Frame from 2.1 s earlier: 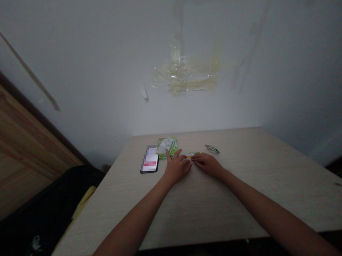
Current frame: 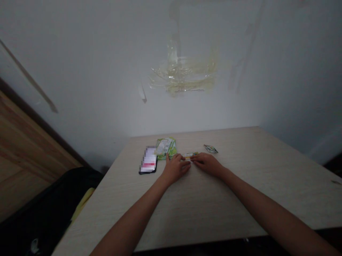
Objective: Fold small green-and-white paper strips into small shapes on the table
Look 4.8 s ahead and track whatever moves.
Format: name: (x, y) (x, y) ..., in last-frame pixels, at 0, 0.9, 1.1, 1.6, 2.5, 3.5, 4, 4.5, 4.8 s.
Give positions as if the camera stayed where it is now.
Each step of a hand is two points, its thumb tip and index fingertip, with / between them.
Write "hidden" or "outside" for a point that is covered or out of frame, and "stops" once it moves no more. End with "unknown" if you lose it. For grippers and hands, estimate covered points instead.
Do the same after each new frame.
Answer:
small folded green-and-white paper strip: (188, 156) (188, 156) (189, 156) (189, 156) (189, 158) (190, 159) (189, 162) stops

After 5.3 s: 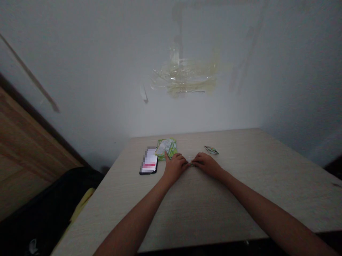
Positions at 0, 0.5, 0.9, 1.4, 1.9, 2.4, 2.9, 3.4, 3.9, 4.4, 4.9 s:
right hand: (193, 164)/(192, 164) (194, 161)/(194, 162) (194, 160)/(193, 161) (193, 160)/(193, 160) (195, 162)/(191, 161) (194, 162)/(190, 160) (195, 164)/(191, 163) (194, 159)/(192, 159) (194, 157)/(191, 155) (194, 159)/(191, 159) (194, 162)/(191, 163)

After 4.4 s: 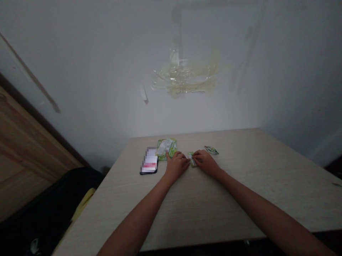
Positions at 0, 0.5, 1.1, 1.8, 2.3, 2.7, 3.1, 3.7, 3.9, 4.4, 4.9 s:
right hand: (194, 159)/(191, 159) (194, 162)/(191, 163) (194, 163)/(190, 163) (197, 168)/(194, 170) (196, 169)/(195, 173) (196, 163)/(194, 165) (195, 164)/(192, 163) (193, 159)/(192, 157) (193, 157)/(190, 154) (193, 156)/(190, 152) (194, 158)/(192, 159)

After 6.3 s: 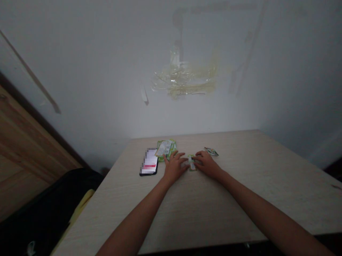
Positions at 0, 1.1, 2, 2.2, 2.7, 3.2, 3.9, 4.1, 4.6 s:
small folded green-and-white paper strip: (192, 162) (193, 165) (188, 156) (189, 158) (191, 162) stops
left hand: (188, 166)/(189, 160) (186, 165)/(186, 161) (185, 158)/(184, 152) (186, 160)/(187, 156) (188, 164)/(190, 162) (190, 165)/(190, 162) (192, 168)/(192, 164) stops

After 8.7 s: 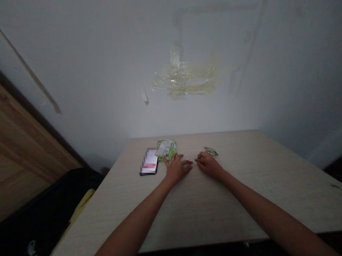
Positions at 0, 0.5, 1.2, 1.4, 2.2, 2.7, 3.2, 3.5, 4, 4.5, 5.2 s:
left hand: (192, 167)/(192, 162) (192, 167)/(192, 162) (192, 167)/(192, 162) (191, 167)/(192, 162) (186, 163)/(183, 161) (184, 163)/(183, 162) stops

